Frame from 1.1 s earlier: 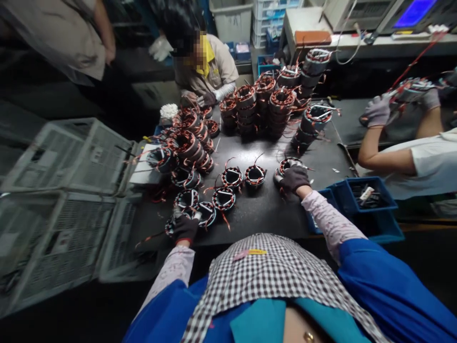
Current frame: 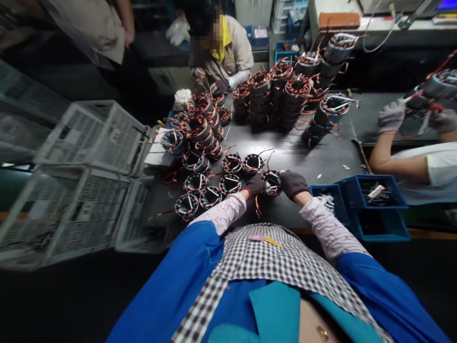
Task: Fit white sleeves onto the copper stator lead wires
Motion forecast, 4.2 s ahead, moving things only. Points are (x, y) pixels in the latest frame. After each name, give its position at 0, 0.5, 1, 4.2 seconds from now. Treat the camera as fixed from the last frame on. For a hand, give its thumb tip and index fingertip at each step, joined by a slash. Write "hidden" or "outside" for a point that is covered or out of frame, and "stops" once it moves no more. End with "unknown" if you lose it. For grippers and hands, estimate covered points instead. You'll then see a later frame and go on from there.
copper-wound stator: (271, 181) (277, 191) (278, 189) (277, 196)
right hand: (279, 181)/(279, 180) (275, 186)/(276, 186) (281, 182)/(280, 183) (357, 213)/(359, 213)

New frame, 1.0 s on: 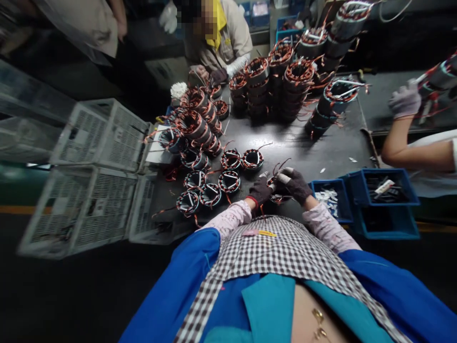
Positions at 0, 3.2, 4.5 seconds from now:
left hand: (274, 185)/(271, 174) (277, 205)/(279, 197) (286, 203)/(282, 190)
right hand: (279, 179)/(279, 180) (363, 208)/(365, 208) (294, 195)/(292, 195)

